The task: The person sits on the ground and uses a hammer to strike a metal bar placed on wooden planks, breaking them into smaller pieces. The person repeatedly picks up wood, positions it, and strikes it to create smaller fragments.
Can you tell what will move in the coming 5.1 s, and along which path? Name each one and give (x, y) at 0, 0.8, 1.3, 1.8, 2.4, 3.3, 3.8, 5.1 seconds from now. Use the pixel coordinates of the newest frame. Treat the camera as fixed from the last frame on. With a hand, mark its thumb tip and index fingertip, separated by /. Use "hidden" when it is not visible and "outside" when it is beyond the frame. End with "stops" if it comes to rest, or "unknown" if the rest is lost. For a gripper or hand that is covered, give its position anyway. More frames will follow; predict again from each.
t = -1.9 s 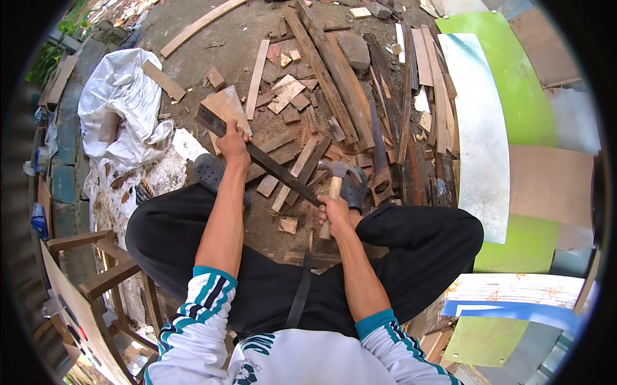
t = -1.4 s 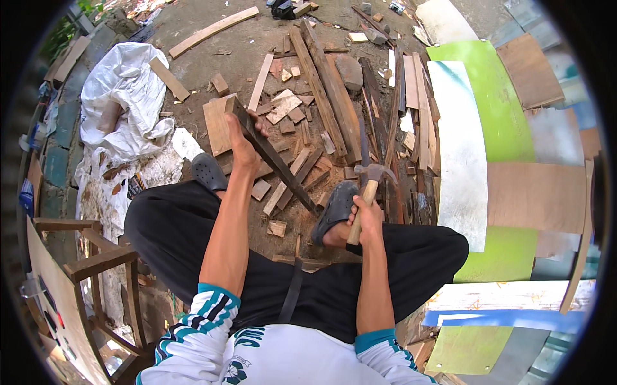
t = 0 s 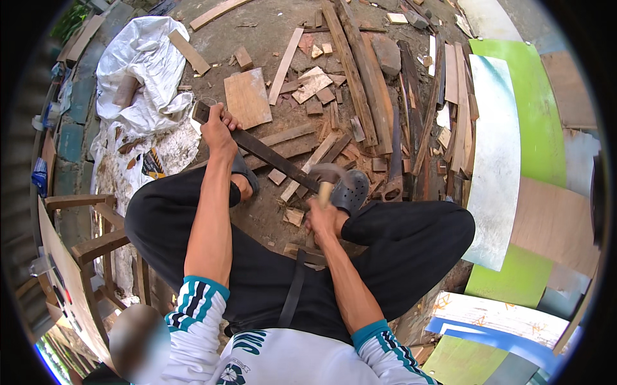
long dark wooden strip: (258, 149) (262, 154) (249, 158) (257, 152) (250, 154) (241, 157) (246, 147) (229, 158)
claw hammer with wooden handle: (324, 194) (332, 199) (320, 191) (343, 187) (327, 194) (320, 193) (317, 186) (307, 188)
left hand: (214, 107)/(214, 122) (215, 104)/(215, 117) (199, 114)/(201, 125) (212, 103)/(213, 116) (204, 107)/(206, 117) (192, 114)/(195, 124) (206, 101)/(210, 113) (185, 119)/(191, 129)
right hand: (309, 200)/(313, 205) (316, 196)/(318, 203) (304, 200)/(308, 207) (326, 187)/(329, 194) (314, 190)/(316, 200) (298, 193)/(301, 200) (301, 189)/(305, 194) (294, 197)/(297, 202)

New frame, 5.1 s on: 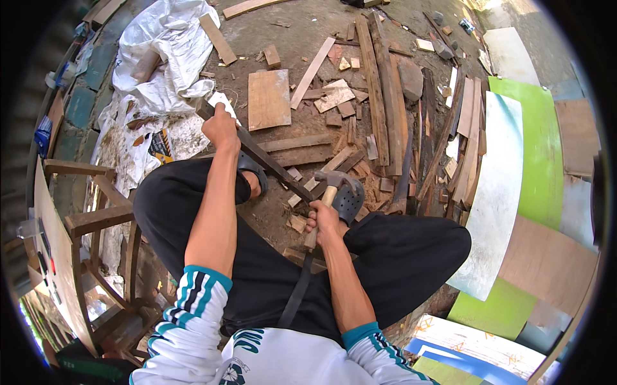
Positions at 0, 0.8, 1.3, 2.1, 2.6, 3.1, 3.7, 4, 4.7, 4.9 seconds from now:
long dark wooden strip: (258, 154) (276, 151) (273, 150) (291, 152) (317, 153) (334, 153) (336, 151) (327, 151) (323, 152) (322, 150)
claw hammer with wooden handle: (327, 199) (368, 196) (361, 200) (358, 211) (400, 227) (398, 220) (370, 208) (376, 179) (362, 176) (368, 165)
left hand: (223, 104)/(227, 116) (251, 89)/(251, 103) (249, 90)/(247, 103) (277, 78)/(270, 100) (227, 85)/(252, 96) (259, 131)/(276, 144) (304, 172)/(308, 144) stops
right hand: (312, 205)/(314, 210) (351, 190)/(349, 197) (343, 193)/(343, 201) (344, 210)/(347, 216) (392, 219)/(391, 224) (389, 215)/(387, 221) (358, 206)/(358, 213) (363, 178)/(364, 186) (357, 171)/(361, 178) (358, 162)/(362, 168)

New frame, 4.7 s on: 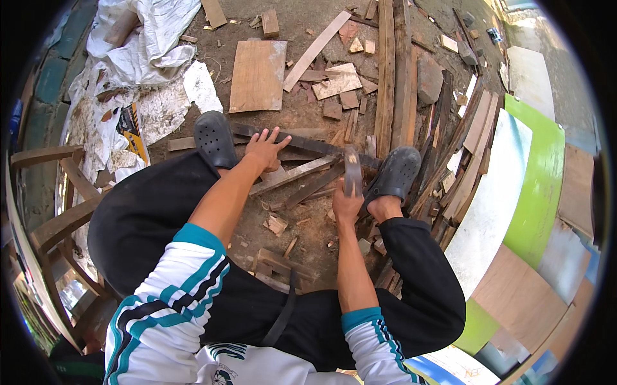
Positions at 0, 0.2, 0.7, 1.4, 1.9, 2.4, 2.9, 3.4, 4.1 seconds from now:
long dark wooden strip: (308, 144) (307, 142) (307, 143) (308, 143) (309, 143) (312, 144) (310, 144) (318, 139) (328, 147)
claw hammer with wooden handle: (351, 183) (360, 172) (351, 175) (314, 174) (324, 177) (340, 180) (349, 174) (316, 234) (304, 249)
right hand: (346, 177)/(349, 183) (350, 168)/(353, 173) (344, 180)/(349, 181) (318, 177)/(325, 177) (326, 176)/(331, 177) (333, 177)/(339, 179) (341, 175)/(344, 178) (305, 241)/(309, 247) (300, 257)/(302, 261)

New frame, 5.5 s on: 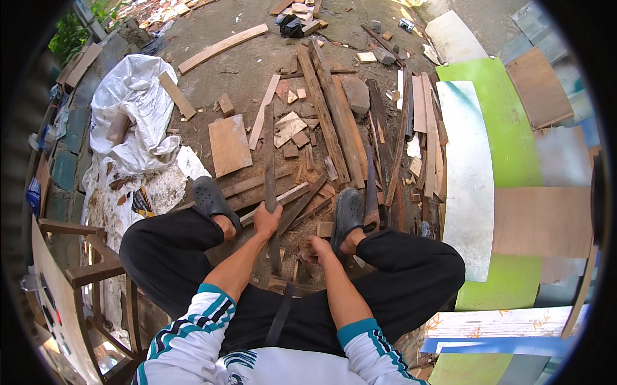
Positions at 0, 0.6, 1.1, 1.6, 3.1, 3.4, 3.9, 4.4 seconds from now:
long dark wooden strip: (271, 193) (298, 203) stops
claw hammer with wooden handle: (310, 252) (348, 229) (351, 231) (344, 229) (380, 243) (376, 246) (344, 222) (328, 222)
small rectangular wood block: (325, 229) (325, 229) (325, 229) (325, 229) (336, 229) (336, 223) (307, 228) (310, 230)
left hand: (282, 205)/(274, 208) (310, 229)/(299, 232) (312, 233)/(298, 240) (315, 246)/(308, 250) (327, 237)/(330, 224) (330, 238)/(329, 222) (305, 242)/(298, 221) (313, 230)/(300, 229)
right hand: (307, 237)/(308, 245) (350, 211)/(344, 226) (358, 215)/(357, 225) (346, 224)/(350, 226) (400, 230)/(394, 242) (396, 230)/(389, 241) (358, 205)/(355, 217) (335, 200)/(336, 215)

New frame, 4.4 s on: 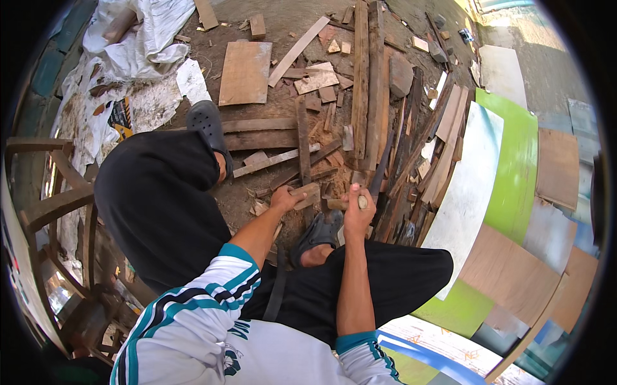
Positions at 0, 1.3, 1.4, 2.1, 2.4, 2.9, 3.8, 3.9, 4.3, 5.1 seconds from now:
claw hammer with wooden handle: (339, 204) (318, 160) (319, 160) (317, 165) (325, 184) (369, 223) (363, 235) (364, 237) (372, 236) (365, 234)
left hand: (307, 197)/(290, 189) (301, 182)/(295, 195) (302, 182)/(295, 194) (300, 184)/(290, 192) (299, 185)/(288, 187) (301, 183)/(288, 173) (315, 194)/(316, 196) (317, 182)/(317, 184) (322, 151)/(315, 136) (296, 204)/(287, 180)
right hand: (356, 183)/(349, 198) (303, 121)/(310, 135) (304, 120)/(310, 134) (314, 130)/(318, 143) (335, 165)/(333, 179) (412, 221)/(405, 238) (396, 215)/(394, 229) (393, 215)/(391, 230) (397, 217)/(394, 232) (392, 216)/(390, 232)

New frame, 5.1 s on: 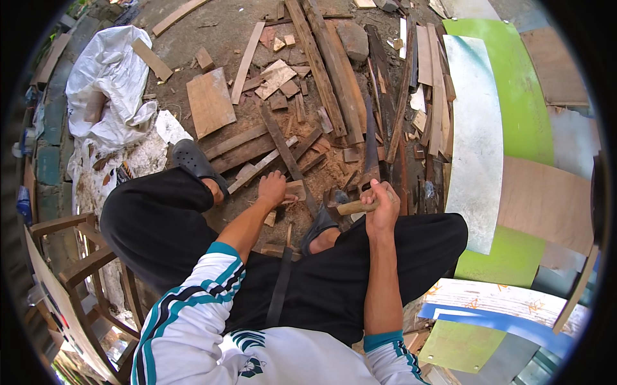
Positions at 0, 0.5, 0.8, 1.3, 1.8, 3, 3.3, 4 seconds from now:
long dark wooden strip: (292, 167) (292, 167) (296, 171) (298, 171) (281, 153) (217, 166) (228, 156) (242, 160)
claw hammer with wooden handle: (353, 207) (359, 208) (368, 214) (370, 225) (351, 213) (305, 197) (311, 206) hidden
small rectangular wood block: (293, 191) (318, 192) (320, 178) stops
left hand: (297, 200)/(282, 181) (319, 189)/(306, 203) (312, 185)/(298, 192) (311, 180)/(300, 188) (279, 150)/(275, 155) (186, 124)/(213, 129) (219, 122)/(229, 134) (223, 120)/(223, 126)
right hand: (376, 179)/(379, 197) (386, 182)/(387, 198) (392, 190)/(392, 207) (391, 207)/(389, 224) (378, 188)/(374, 205) (297, 179)/(303, 183) (314, 206)/(317, 199) (320, 194)/(307, 205)

